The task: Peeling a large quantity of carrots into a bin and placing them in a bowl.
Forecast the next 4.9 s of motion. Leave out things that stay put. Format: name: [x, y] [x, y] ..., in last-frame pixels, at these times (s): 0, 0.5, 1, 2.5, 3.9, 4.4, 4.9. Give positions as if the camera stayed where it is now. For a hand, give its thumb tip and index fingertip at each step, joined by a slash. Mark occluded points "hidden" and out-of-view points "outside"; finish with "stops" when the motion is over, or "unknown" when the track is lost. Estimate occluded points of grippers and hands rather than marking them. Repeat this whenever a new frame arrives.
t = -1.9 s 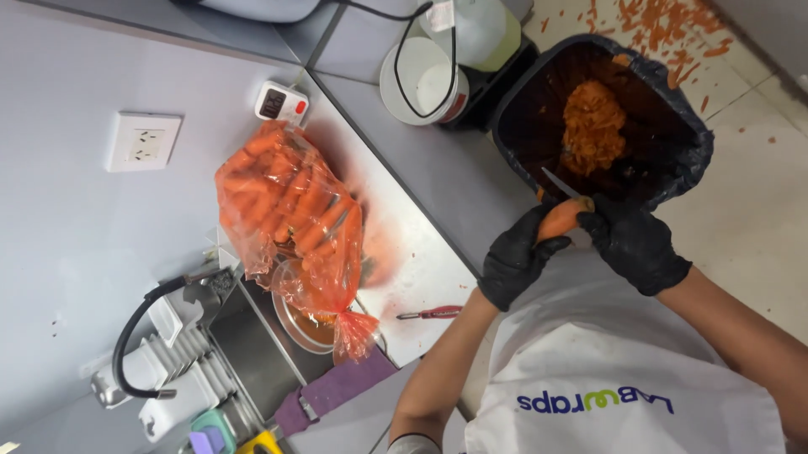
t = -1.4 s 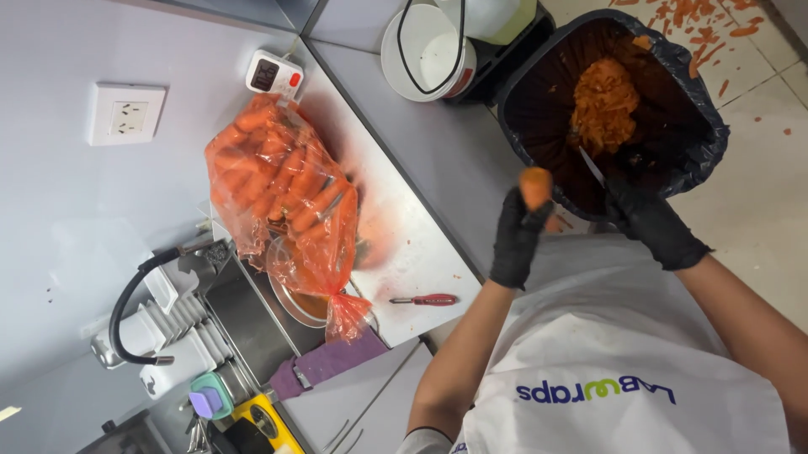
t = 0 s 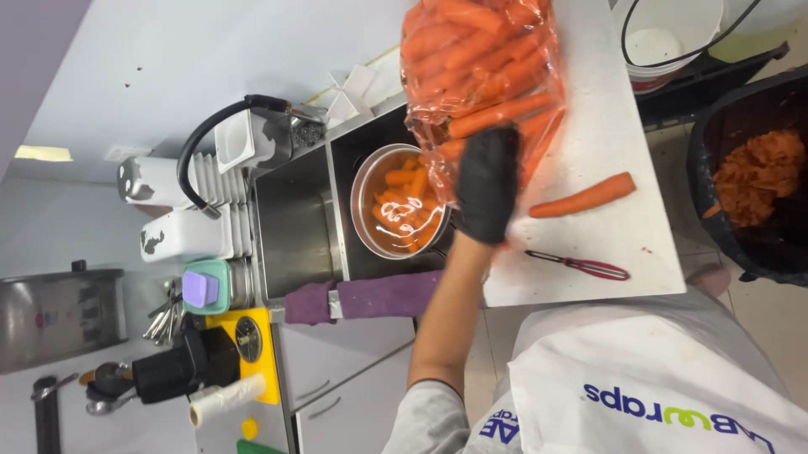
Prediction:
long slender carrot: hidden hidden [547, 183] [743, 197] [654, 148] [610, 150] [610, 150]
left hand: [517, 149]/[517, 129] [527, 121]/[522, 98] [536, 184]/[537, 149] [711, 164]/[728, 171] [711, 153]/[743, 117] [544, 104]/[544, 88] [494, 130]/[499, 112]

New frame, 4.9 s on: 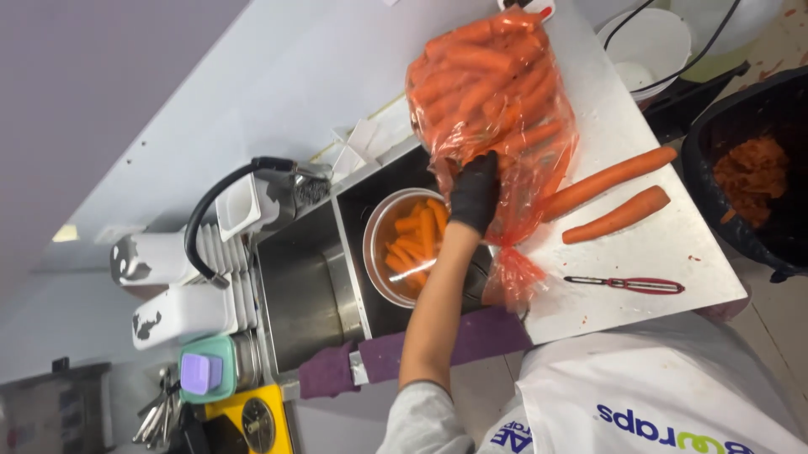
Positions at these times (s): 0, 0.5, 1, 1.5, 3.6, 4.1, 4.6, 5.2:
short carrot: hidden [733, 216] outside [760, 208] [624, 204] stops
large thick carrot: hidden hidden hidden hidden hidden hidden [492, 178] outside
dark-handled knife: hidden [793, 176] outside outside hidden hidden hidden outside
left hand: [497, 174]/[501, 157] [784, 233]/[802, 188] outside outside/[799, 170] [490, 172]/[486, 160] [501, 176]/[502, 156] [511, 225]/[479, 194] outside

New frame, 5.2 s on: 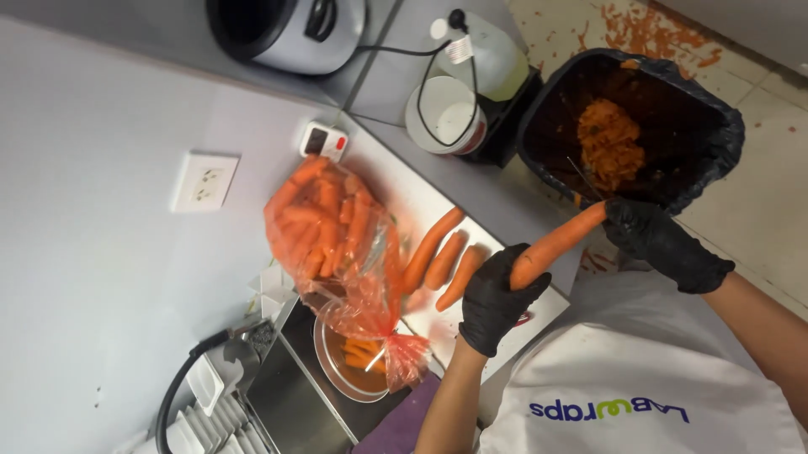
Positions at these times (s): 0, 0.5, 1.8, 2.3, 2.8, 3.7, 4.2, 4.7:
large thick carrot: [557, 245] [569, 179] hidden hidden hidden [606, 162] [604, 207] [572, 209]
dark-handled knife: [588, 184] [620, 156] [626, 196] [615, 216] [620, 204] [643, 111] [623, 159] [603, 176]
left hand: [546, 277]/[527, 246] [563, 197]/[541, 181] [592, 150]/[588, 152] [592, 118]/[585, 114] [581, 139]/[582, 136] [614, 185]/[595, 151] [622, 229]/[627, 194] [605, 224]/[591, 202]
right hand: [619, 218]/[609, 222] [636, 180]/[628, 179] [630, 192]/[623, 194] [621, 225]/[612, 232] [622, 188]/[608, 200] [613, 151]/[616, 132] [607, 217]/[633, 191] [598, 220]/[615, 199]

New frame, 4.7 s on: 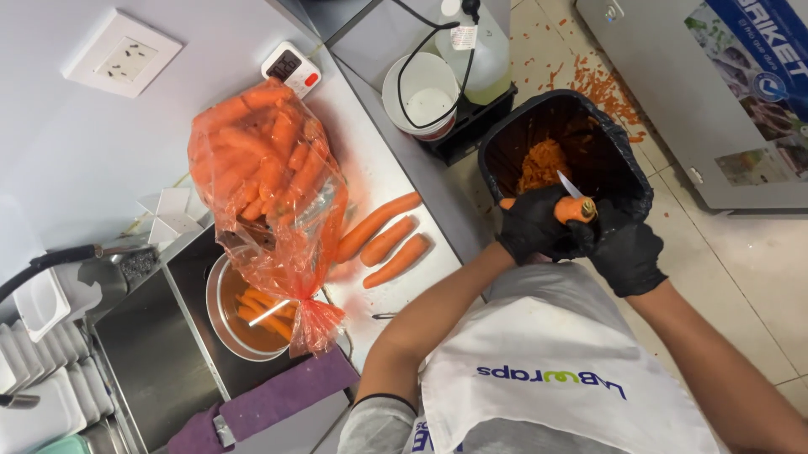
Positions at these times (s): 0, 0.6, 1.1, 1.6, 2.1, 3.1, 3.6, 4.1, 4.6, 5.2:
large thick carrot: [553, 208] [530, 206] [460, 227] [260, 329] [354, 252] [550, 229] [546, 227] [555, 225] [546, 228] [545, 235]
dark-handled knife: [574, 190] [603, 196] [491, 151] [361, 154] [393, 154] stops
red vegetable peeler: [385, 315] [385, 315] [385, 315] [385, 315] [449, 274] [570, 229] [569, 227] [574, 215] [559, 230] [562, 229]
left hand: [582, 229]/[573, 206] [555, 210]/[545, 186] [447, 230]/[453, 200] [219, 350]/[233, 304] [314, 233]/[346, 212] [549, 198]/[565, 218] [539, 205]/[554, 216] [540, 195]/[564, 216] [533, 207]/[554, 225] [530, 215]/[550, 229]
right hand: [576, 225]/[595, 208] [594, 219]/[598, 219] [501, 195]/[494, 173] [343, 186]/[351, 181] [465, 287]/[459, 273] [588, 192]/[595, 198] [584, 214]/[590, 223] [595, 190]/[599, 205] [576, 222]/[582, 228] [575, 214]/[582, 227]

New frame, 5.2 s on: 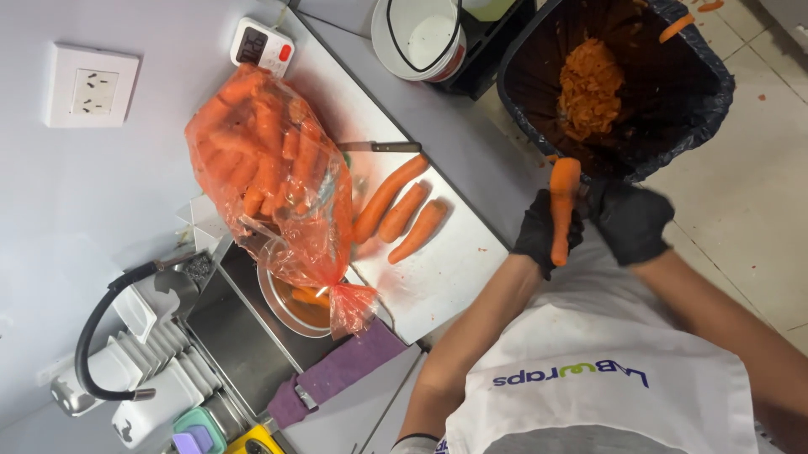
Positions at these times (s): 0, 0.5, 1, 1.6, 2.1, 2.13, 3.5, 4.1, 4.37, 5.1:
large thick carrot: [563, 209] [563, 218] [566, 208] [567, 208] [562, 205] [564, 206] [583, 209] [580, 201] [574, 200] [584, 207]
red vegetable peeler: [586, 197] [584, 147] [585, 204] [588, 201] [601, 193] [592, 197] [616, 152] [627, 171] [637, 153] [636, 155]
left hand: [545, 188]/[569, 201] [551, 192]/[578, 208] [578, 216]/[576, 220] [577, 223]/[577, 225] [574, 217]/[580, 217] [575, 219]/[580, 219] [582, 234]/[581, 228] [585, 233]/[584, 223] [576, 226]/[580, 223] [593, 217]/[604, 222]
right hand: [598, 182]/[609, 194] [575, 151]/[570, 154] [599, 185]/[615, 186] [602, 190]/[617, 207] [618, 174]/[632, 191] [611, 186]/[625, 199] [623, 148]/[635, 163] [649, 158]/[664, 182] [659, 160]/[669, 188] [648, 161]/[648, 178]

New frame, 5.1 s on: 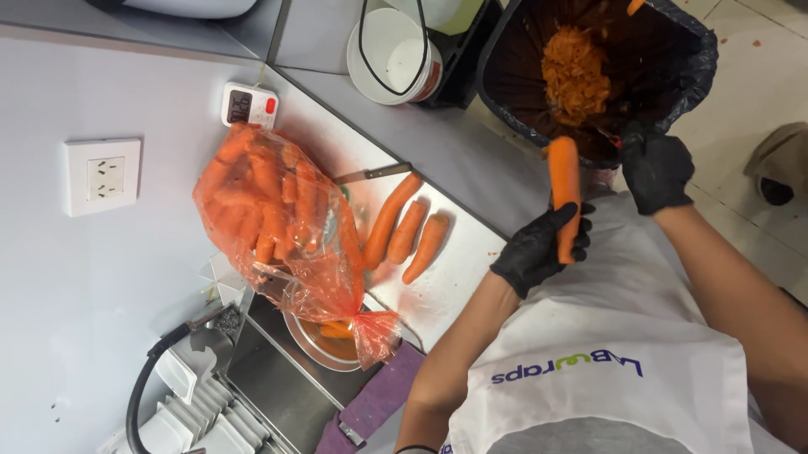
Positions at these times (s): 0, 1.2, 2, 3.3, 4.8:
large thick carrot: [566, 198] [581, 205] [580, 209] [510, 179] [583, 199]
red vegetable peeler: [611, 137] [610, 147] [629, 134] [623, 156] [609, 178]
left hand: [575, 207]/[588, 210] [583, 234]/[573, 237] [576, 256]/[573, 241] [504, 179]/[525, 162] [597, 214]/[596, 209]
right hand: [631, 139]/[635, 155] [629, 142]/[642, 157] [646, 142]/[658, 168] [601, 170]/[596, 158] [617, 172]/[630, 186]

